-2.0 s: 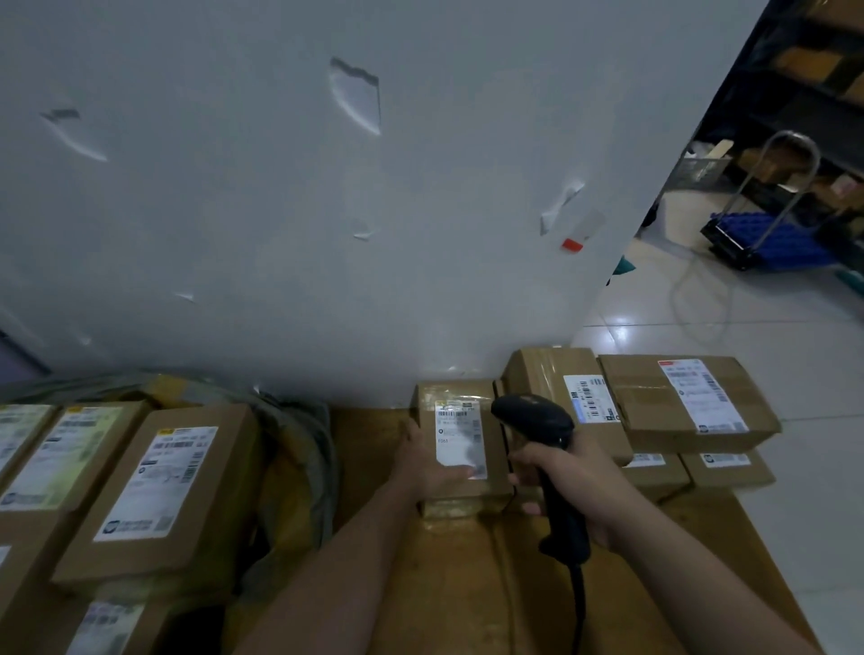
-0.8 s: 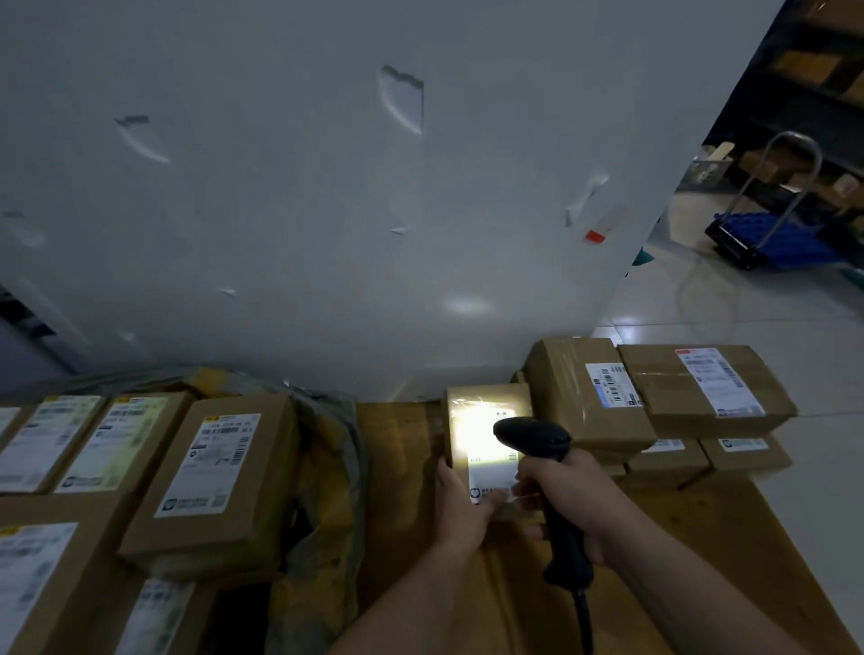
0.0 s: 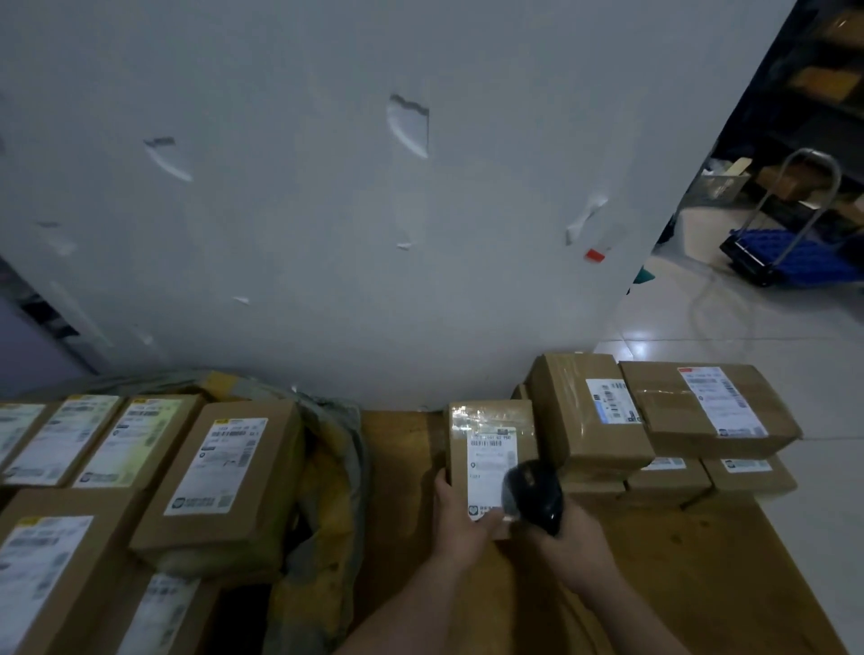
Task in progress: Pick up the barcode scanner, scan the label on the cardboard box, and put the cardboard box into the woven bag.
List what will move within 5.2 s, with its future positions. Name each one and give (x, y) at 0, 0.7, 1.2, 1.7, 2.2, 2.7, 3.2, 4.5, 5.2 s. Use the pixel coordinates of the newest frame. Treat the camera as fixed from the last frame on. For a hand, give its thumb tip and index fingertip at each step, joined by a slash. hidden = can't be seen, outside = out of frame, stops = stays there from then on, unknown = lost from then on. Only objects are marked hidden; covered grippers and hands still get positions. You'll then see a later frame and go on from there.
black handheld barcode scanner: (535, 502) (541, 519) (531, 547) (487, 630) outside outside outside outside outside
cardboard box with yellow-marked label: (491, 462) (472, 484) (441, 480) (381, 510) (236, 584) outside outside (161, 618) (161, 618)
left hand: (501, 517)/(443, 469) (459, 485)/(442, 473) (410, 517)/(394, 492) (317, 581)/(303, 548) outside/(88, 642) outside outside outside outside/(19, 611)
right hand: (526, 534)/(532, 528) (506, 531)/(517, 518) (494, 565)/(503, 526) (429, 647)/(444, 597) outside outside outside outside outside

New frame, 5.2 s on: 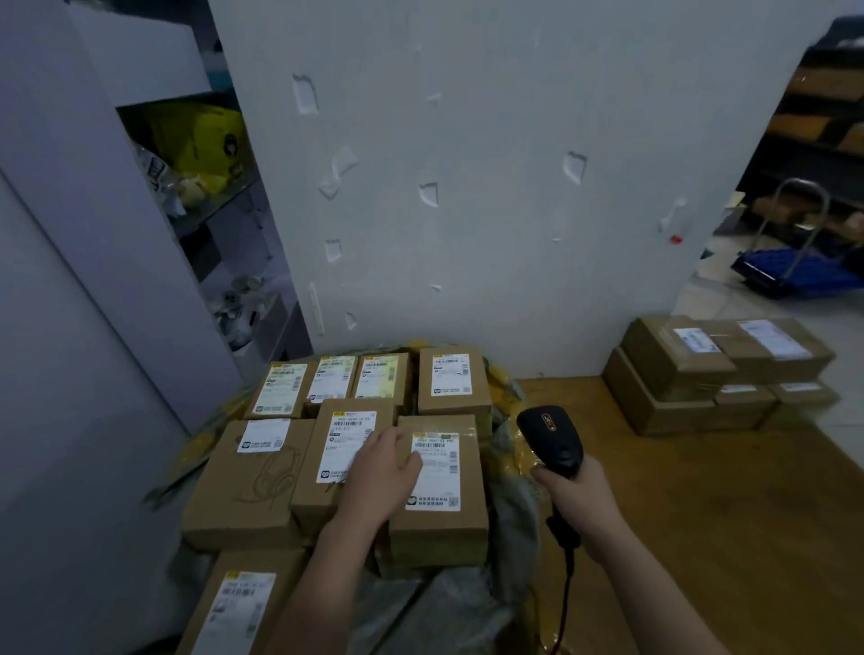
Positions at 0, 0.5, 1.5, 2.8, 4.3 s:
black handheld barcode scanner: (555, 456) (691, 428) (846, 387) (800, 330) (808, 331)
cardboard box with blue-marked label: (678, 354) (678, 354) (678, 354) (671, 354) (709, 312)
left hand: (420, 447)/(409, 429) (544, 430)/(525, 409) (749, 392)/(724, 369) (705, 380)/(654, 331) (701, 349)/(686, 276)
right hand: (535, 481)/(541, 477) (671, 447)/(688, 451) (828, 406)/(827, 398) (788, 345)/(786, 343) (788, 344)/(784, 341)

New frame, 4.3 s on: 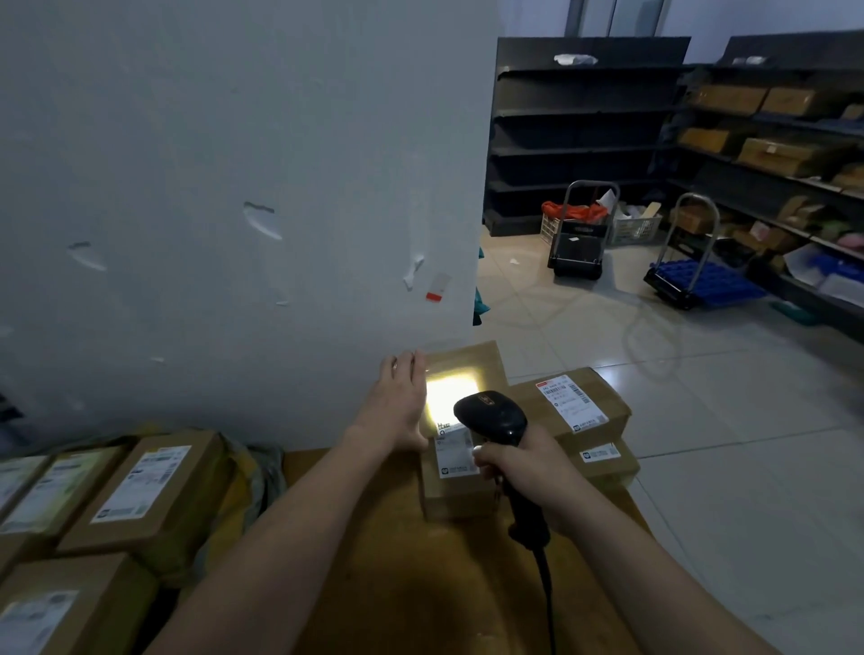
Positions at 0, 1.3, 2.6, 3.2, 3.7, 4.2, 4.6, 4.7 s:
black handheld barcode scanner: (502, 439) (568, 443) (514, 444) (413, 451) (335, 495) (312, 502) (221, 526) (180, 539)
cardboard box with blue-marked label: (460, 388) (485, 448) (421, 452) (319, 466) (236, 497) (204, 514) (95, 551) (55, 565)
left hand: (433, 441)/(419, 349) (431, 480)/(438, 388) (363, 424)/(370, 433) (258, 439)/(274, 455) (176, 465)/(205, 470) (140, 483)/(161, 486) (24, 518)/(57, 512) outside/(22, 522)
right hand: (474, 458)/(476, 452) (538, 444)/(549, 435) (481, 450)/(491, 439) (373, 456)/(392, 438) (287, 499)/(327, 477) (263, 507)/(298, 488) (170, 540)/(205, 514) (126, 554)/(158, 528)

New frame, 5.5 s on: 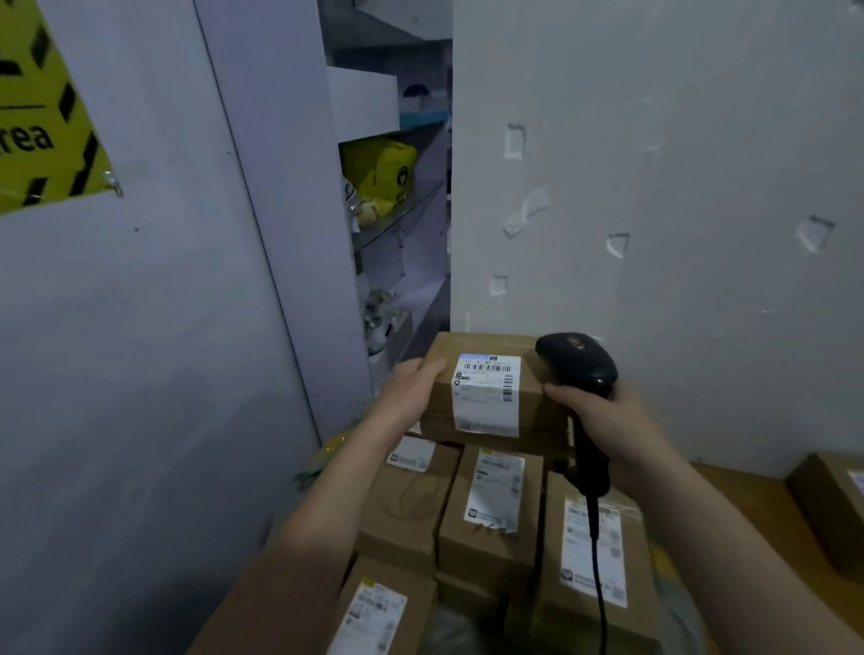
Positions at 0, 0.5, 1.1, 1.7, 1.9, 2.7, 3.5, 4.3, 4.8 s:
black handheld barcode scanner: (582, 386) (554, 367) (507, 354) (500, 386) (493, 387) (527, 380) (630, 421) (699, 430) (791, 461)
cardboard box with blue-marked label: (491, 389) (473, 368) (451, 363) (464, 400) (458, 403) (445, 389) stops
left hand: (445, 359)/(451, 381) (430, 338)/(439, 349) (411, 332)/(409, 338) (418, 371)/(419, 368) (415, 374)/(415, 378) (419, 338)/(419, 327) (475, 385)/(474, 377) (516, 385)/(503, 353) (576, 397)/(561, 368)
right hand: (542, 384)/(555, 382) (522, 364)/(536, 362) (483, 357)/(497, 354) (475, 379)/(492, 386) (471, 382)/(481, 386) (501, 382)/(513, 385) (593, 421)/(603, 413) (654, 440)/(661, 431) (735, 463)/(746, 454)

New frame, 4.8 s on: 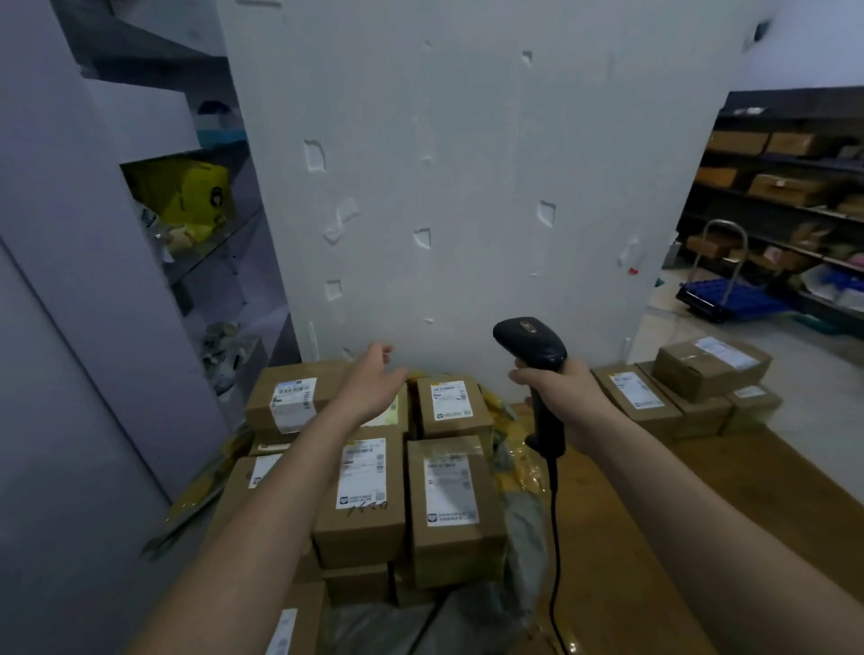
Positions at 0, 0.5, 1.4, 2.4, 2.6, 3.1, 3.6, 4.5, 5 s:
black handheld barcode scanner: (537, 365) (703, 362) (770, 346) (816, 340) (855, 335) outside outside (838, 346) (802, 356)
left hand: (404, 365)/(390, 346) (580, 367)/(559, 352) (663, 361)/(638, 349) (697, 353)/(676, 347) (724, 347)/(699, 339) (750, 348)/(723, 337) (756, 355)/(719, 333) (731, 376)/(688, 333) (730, 383)/(688, 336)
right hand: (508, 377)/(515, 369) (682, 371)/(680, 370) (748, 353)/(752, 347) (795, 344)/(793, 344) (835, 338)/(827, 337) outside/(861, 330) (858, 328)/(855, 326) (818, 353)/(820, 353) (784, 360)/(783, 361)

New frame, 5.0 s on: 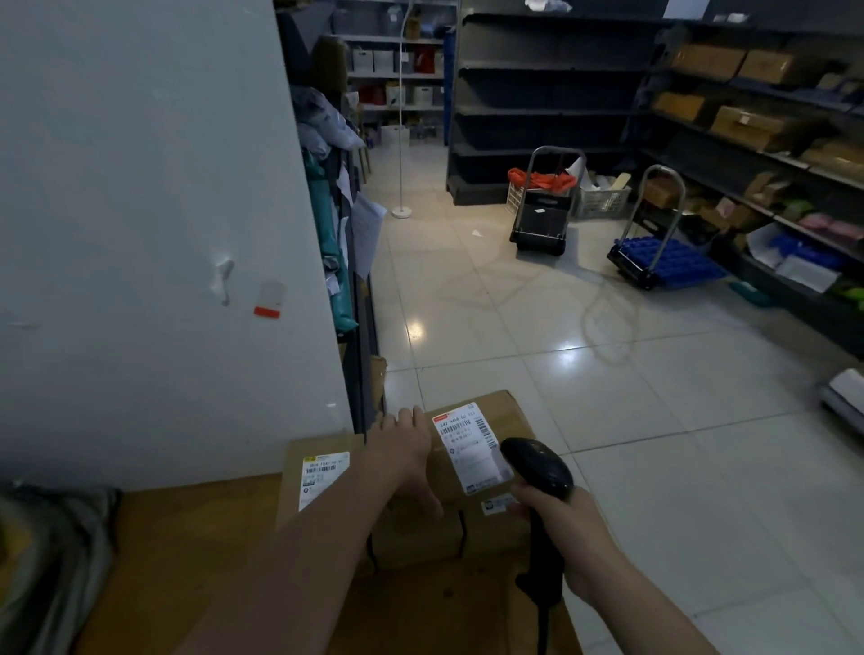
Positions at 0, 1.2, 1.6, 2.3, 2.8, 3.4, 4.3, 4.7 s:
black handheld barcode scanner: (541, 493) (562, 520) (556, 526) (539, 523) (548, 523) (668, 491) (723, 538) (676, 528)
cardboard box with red-marked label: (460, 455) (471, 471) (471, 471) (463, 469) (461, 469) (522, 505) (532, 527) (490, 540)
left hand: (441, 510)/(421, 404) (452, 533)/(431, 424) (453, 537)/(429, 424) (451, 530)/(428, 423) (447, 531)/(428, 418) (490, 585)/(472, 426) (413, 446)/(389, 430) (329, 505)/(331, 482)
right hand: (507, 500)/(512, 495) (523, 531)/(525, 537) (519, 537)/(519, 546) (508, 534)/(517, 552) (514, 544)/(518, 540) (634, 506)/(641, 514) (673, 534)/(674, 522) (630, 536)/(627, 521)

